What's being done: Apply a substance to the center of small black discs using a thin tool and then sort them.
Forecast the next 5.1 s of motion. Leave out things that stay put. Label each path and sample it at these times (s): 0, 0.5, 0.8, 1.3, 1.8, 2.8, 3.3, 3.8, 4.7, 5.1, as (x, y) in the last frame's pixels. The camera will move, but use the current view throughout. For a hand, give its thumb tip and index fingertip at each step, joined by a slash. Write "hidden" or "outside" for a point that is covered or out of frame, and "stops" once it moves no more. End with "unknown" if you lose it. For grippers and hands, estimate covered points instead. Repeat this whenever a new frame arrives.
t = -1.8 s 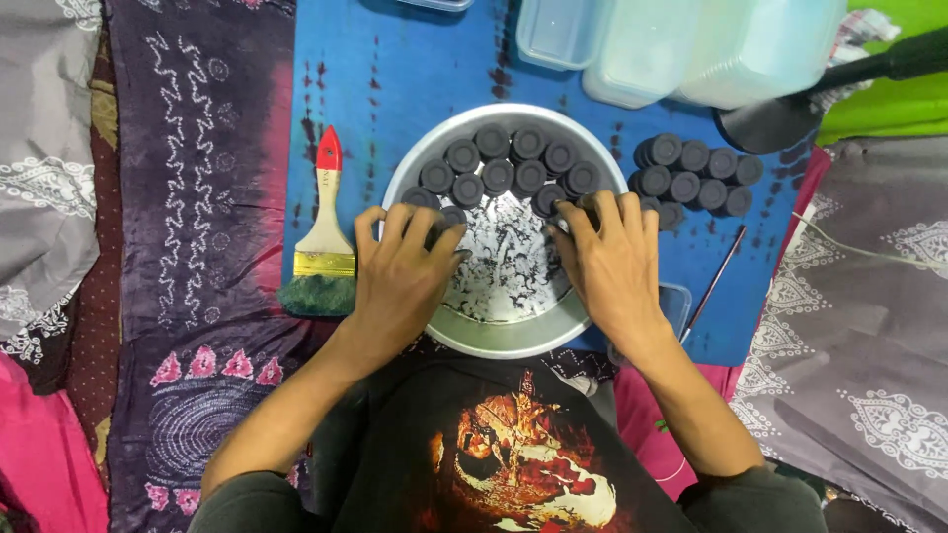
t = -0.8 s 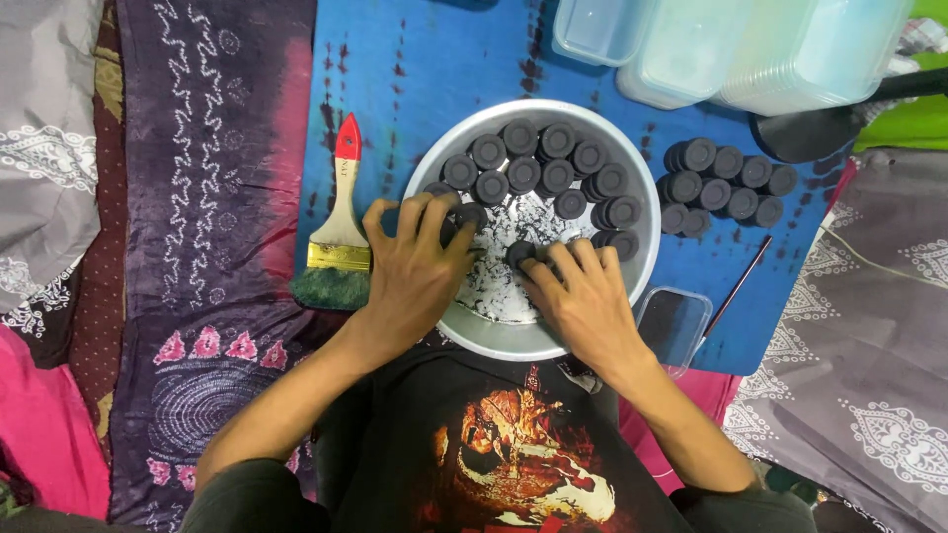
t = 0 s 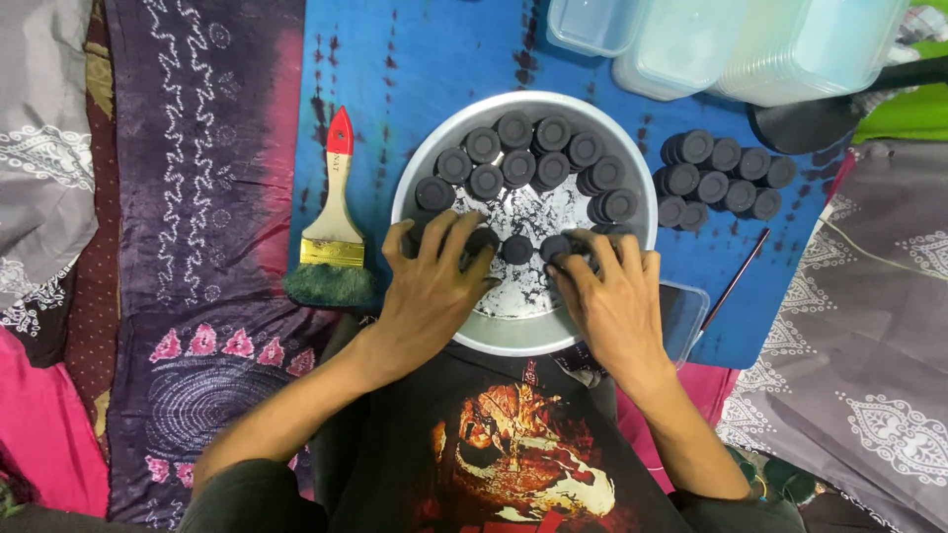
thin dark red brush tool: (732, 286) (732, 286) (732, 286) (732, 286) (732, 286) (732, 286) (738, 272) (702, 278) (745, 338) (768, 360)
small black disc: (555, 249) (538, 264) (529, 270) (553, 276) (617, 317) (720, 345) (704, 352) (699, 351) stops
small black disc: (481, 241) (485, 257) (487, 269) (489, 278) (495, 280) (507, 283) stops
left hand: (493, 274)/(486, 251) (487, 270)/(488, 245) (485, 269)/(487, 259) (502, 286)/(507, 252) (607, 336)/(615, 302) (699, 355)/(711, 319) (673, 361)/(687, 324) (669, 361)/(682, 321) (665, 362)/(679, 320) (667, 364)/(683, 328)
right hand: (556, 266)/(564, 265) (523, 273)/(529, 238) (523, 282)/(523, 251) (551, 287)/(550, 256) (597, 318)/(610, 289) (748, 334)/(763, 315) (740, 335)/(763, 303) (734, 320)/(701, 315) (697, 337)/(717, 339) (684, 352)/(712, 353)

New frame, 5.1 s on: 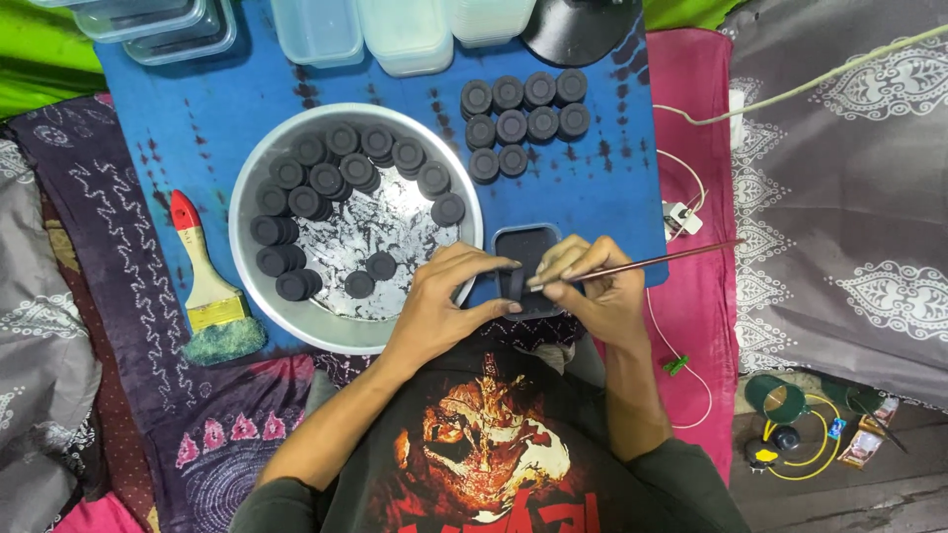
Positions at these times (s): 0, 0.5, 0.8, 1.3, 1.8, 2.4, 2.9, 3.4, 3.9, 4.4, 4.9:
thin dark red brush tool: (640, 265) (639, 258) (635, 252) (637, 256) (638, 260) (640, 252) (636, 254) (638, 257) (631, 270) (629, 271) (628, 288)
right hand: (537, 287)/(565, 278) (537, 276)/(566, 271) (539, 259)/(565, 259) (532, 269)/(561, 267) (532, 278)/(562, 275) (532, 255)/(559, 258) (532, 259)/(558, 261) (534, 266)/(561, 265) (529, 272)/(555, 271) (527, 272)/(555, 274) (529, 283)/(559, 286)

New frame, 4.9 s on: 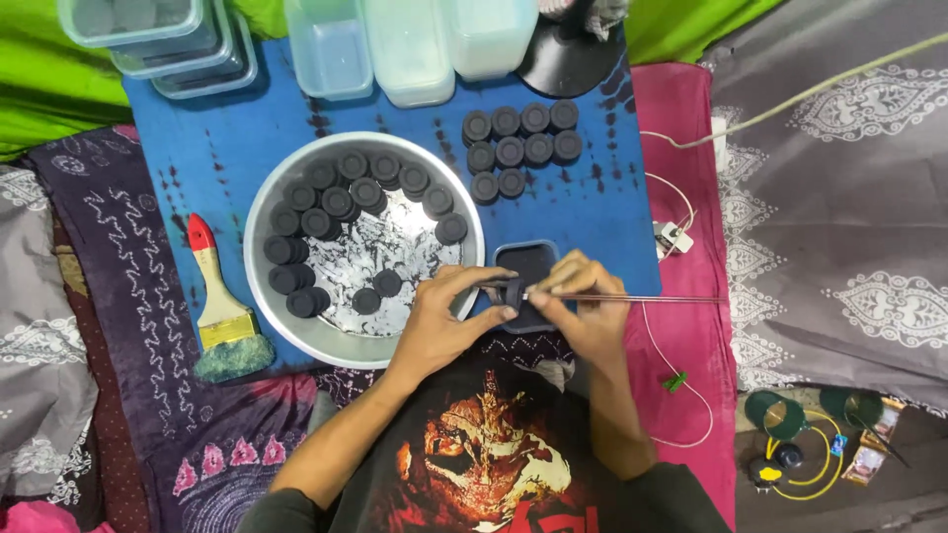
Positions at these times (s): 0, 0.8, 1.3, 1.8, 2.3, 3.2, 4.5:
right hand: (527, 294)/(556, 297) (528, 285)/(555, 289) (531, 280)/(557, 288) (533, 279)/(559, 290) (530, 287)/(559, 300) (535, 284)/(566, 295) (546, 279)/(571, 293)

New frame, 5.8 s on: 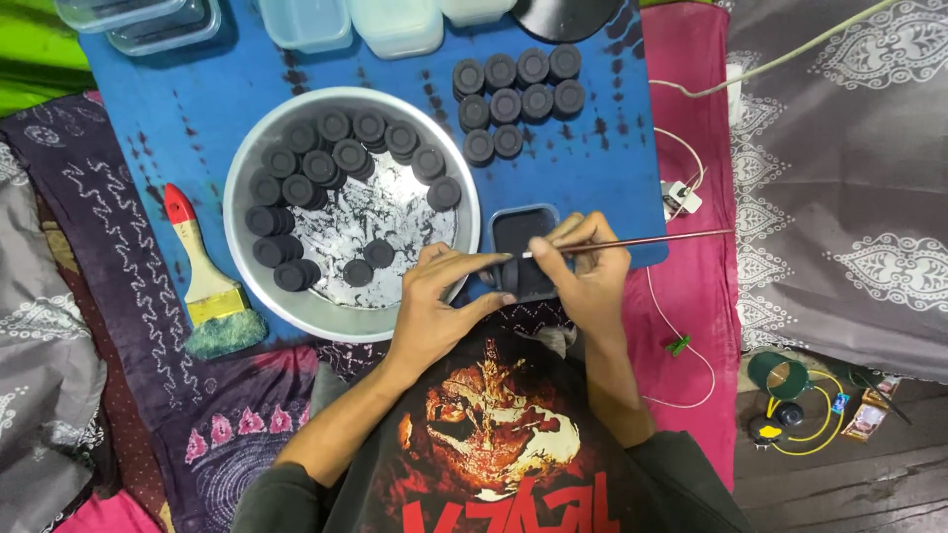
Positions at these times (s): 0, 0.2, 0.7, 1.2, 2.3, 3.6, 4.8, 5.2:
thin dark red brush tool: (628, 243) (632, 245) (636, 239) (641, 248) (625, 235) (633, 262) (628, 228) (627, 233)
right hand: (533, 239)/(561, 247) (532, 250)/(562, 256) (534, 237)/(562, 246) (530, 242)/(559, 252) (516, 252)/(547, 254) (511, 283)/(546, 284) (520, 243)/(549, 246) (516, 262)/(547, 263)

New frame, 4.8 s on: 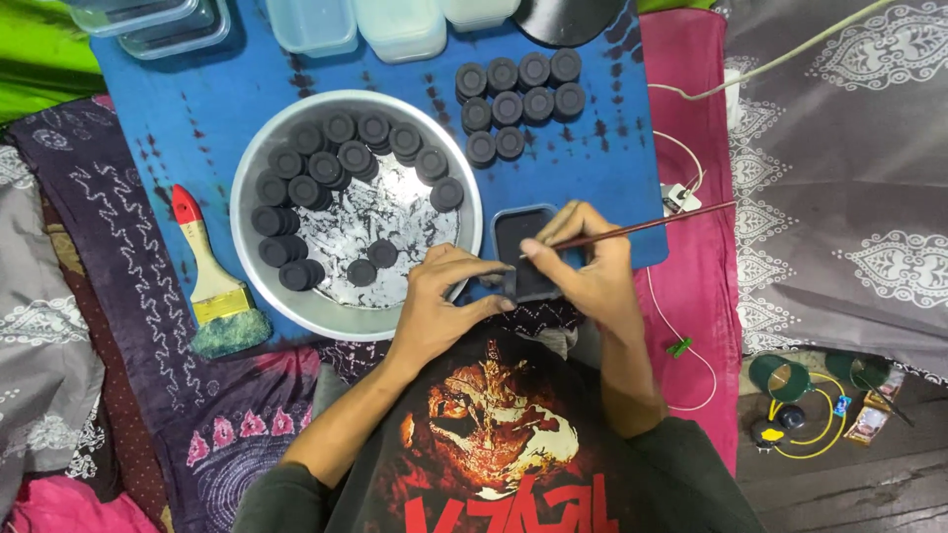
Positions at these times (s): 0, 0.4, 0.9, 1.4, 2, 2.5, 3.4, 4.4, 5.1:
thin dark red brush tool: (630, 228) (628, 233) (632, 229) (640, 240) (625, 265) (625, 262) (632, 250) (631, 243) (625, 251)
right hand: (523, 242)/(551, 246) (519, 261)/(550, 262) (533, 242)/(557, 244) (535, 250)/(563, 254) (527, 288)/(556, 282) (525, 267)/(552, 269) (534, 249)/(560, 256) (525, 253)/(553, 256) (520, 253)/(550, 261)

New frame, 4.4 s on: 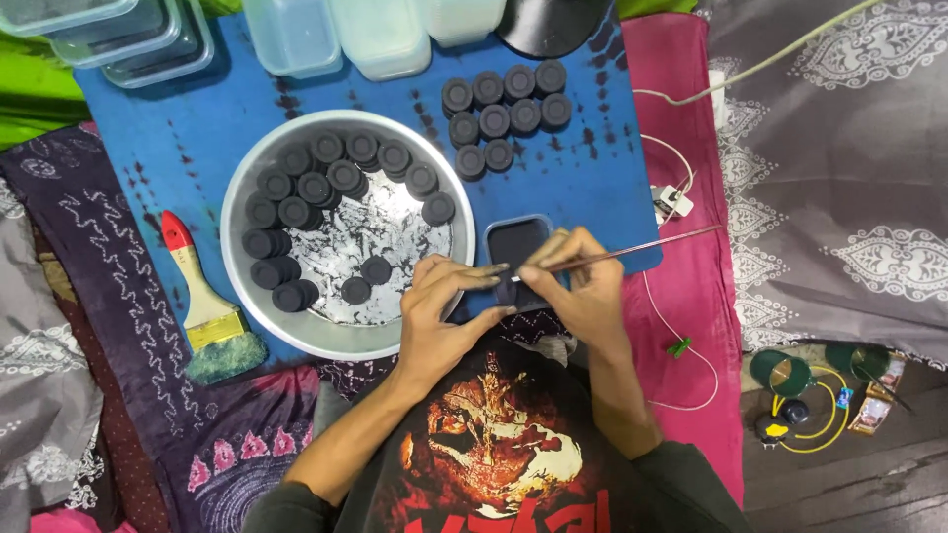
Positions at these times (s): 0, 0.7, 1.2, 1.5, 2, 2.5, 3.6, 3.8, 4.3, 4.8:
thin dark red brush tool: (619, 252) (614, 260) (615, 255) (625, 264) (615, 263) (623, 275) (629, 275) (625, 275) (633, 280) (639, 290)
left hand: (512, 302)/(495, 284) (506, 308)/(491, 278) (503, 306)/(487, 274) (503, 306)/(485, 280) (503, 302)/(483, 284) (498, 302)/(474, 282) (498, 296)/(479, 285) (493, 294)/(475, 282) (497, 298)/(482, 284) (483, 291)/(476, 286)
right hand: (516, 267)/(544, 268) (511, 267)/(541, 273) (521, 258)/(547, 266) (524, 263)/(552, 272) (514, 272)/(544, 280) (522, 281)/(550, 287) (540, 263)/(567, 279) (535, 263)/(563, 279) (543, 265)/(566, 281) (556, 272)/(574, 286)

